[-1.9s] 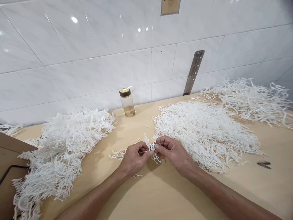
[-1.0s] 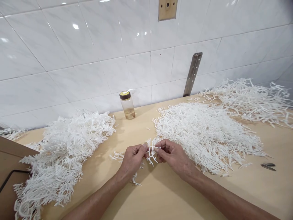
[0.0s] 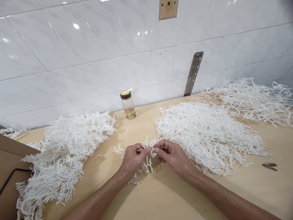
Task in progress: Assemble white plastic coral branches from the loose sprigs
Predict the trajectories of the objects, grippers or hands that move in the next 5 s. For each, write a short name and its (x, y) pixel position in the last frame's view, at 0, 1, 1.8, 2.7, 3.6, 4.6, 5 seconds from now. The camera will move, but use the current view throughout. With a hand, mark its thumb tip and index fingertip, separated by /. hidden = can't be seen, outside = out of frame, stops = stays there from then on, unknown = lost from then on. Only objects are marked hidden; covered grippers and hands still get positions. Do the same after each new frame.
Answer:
right hand: (154, 148)/(153, 149) (151, 154)/(153, 158) (153, 154)/(154, 158) (153, 153)/(153, 158) (155, 158)/(156, 159) (152, 151)/(152, 156) (151, 153)/(155, 159)

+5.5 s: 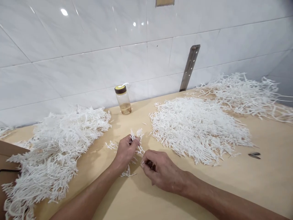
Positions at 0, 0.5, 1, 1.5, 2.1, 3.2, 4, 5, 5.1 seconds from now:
white plastic coral branch: (137, 144) (142, 147) (146, 148) (146, 148) (148, 149) (144, 150) (146, 152) (142, 152) (143, 152)
left hand: (141, 137)/(139, 145) (146, 141)/(143, 148) (149, 143)/(145, 149) (148, 143)/(146, 149) (149, 146)/(147, 151) (147, 143)/(145, 148) (147, 143)/(145, 148) (143, 141)/(141, 146) (145, 142)/(142, 147)
right hand: (145, 164)/(146, 168) (192, 116)/(193, 107) (157, 139)/(154, 141) (154, 142)/(152, 146) (150, 148)/(153, 151) (149, 150)/(150, 154) (148, 148)/(151, 151) (152, 145)/(156, 148) (151, 145)/(154, 146)

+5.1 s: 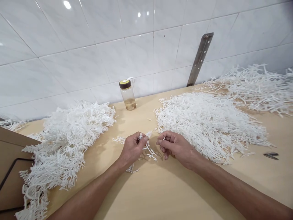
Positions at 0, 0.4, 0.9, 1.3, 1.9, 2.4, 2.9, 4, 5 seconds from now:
white plastic coral branch: (147, 147) (152, 150) (152, 150) (152, 150) (150, 150) (152, 152) (153, 153) stops
left hand: (149, 137)/(147, 142) (155, 142)/(152, 146) (155, 140)/(153, 146) (154, 141)/(152, 147) (150, 140)/(151, 143) (152, 142)/(153, 144) (153, 144)/(154, 147) (152, 147)/(152, 151) (157, 145)/(156, 151)
right hand: (156, 140)/(159, 142) (154, 143)/(158, 148) (154, 142)/(160, 148) (154, 143)/(158, 148) (170, 128)/(170, 130) (168, 131)/(165, 128) (158, 141)/(155, 145) (158, 144)/(156, 147) (183, 123)/(179, 126)

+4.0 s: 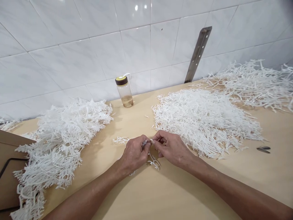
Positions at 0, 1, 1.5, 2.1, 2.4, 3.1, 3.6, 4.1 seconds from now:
white plastic coral branch: (151, 152) (152, 151) (146, 142) (144, 143) (144, 144) (139, 146) (139, 145) (143, 143)
left hand: (148, 144)/(149, 148) (153, 142)/(152, 148) (152, 139)/(149, 131) (151, 136)/(148, 140) (151, 141)/(151, 142) (145, 140)/(142, 146) (145, 137)/(142, 140) (145, 134)/(143, 139)
right hand: (154, 141)/(153, 144) (180, 120)/(176, 122) (160, 134)/(157, 131) (154, 137)/(151, 138) (153, 138)/(150, 138) (154, 137)/(152, 130) (151, 138)/(147, 136) (148, 137)/(152, 143)

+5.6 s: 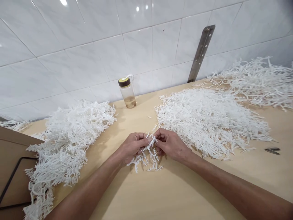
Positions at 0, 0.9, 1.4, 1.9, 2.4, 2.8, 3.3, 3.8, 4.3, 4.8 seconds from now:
left hand: (156, 140)/(150, 145) (156, 138)/(150, 142) (154, 142)/(148, 146) (151, 135)/(146, 142) (152, 137)/(149, 143) (153, 139)/(151, 143) (152, 140)/(148, 146) (150, 138)/(149, 143) stops
right hand: (151, 140)/(153, 142) (153, 138)/(154, 142) (160, 134)/(159, 139) (194, 111)/(192, 107) (152, 138)/(151, 140) (155, 137)/(154, 139) (162, 132)/(161, 135) (150, 138)/(152, 144) (156, 141)/(155, 145) (177, 121)/(176, 122)

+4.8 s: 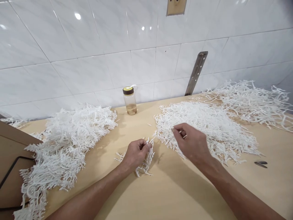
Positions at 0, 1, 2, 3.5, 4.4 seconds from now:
right hand: (176, 130)/(175, 131) (154, 149)/(155, 154) (156, 154)/(156, 156) (152, 147)/(152, 148) (154, 151)/(154, 153)

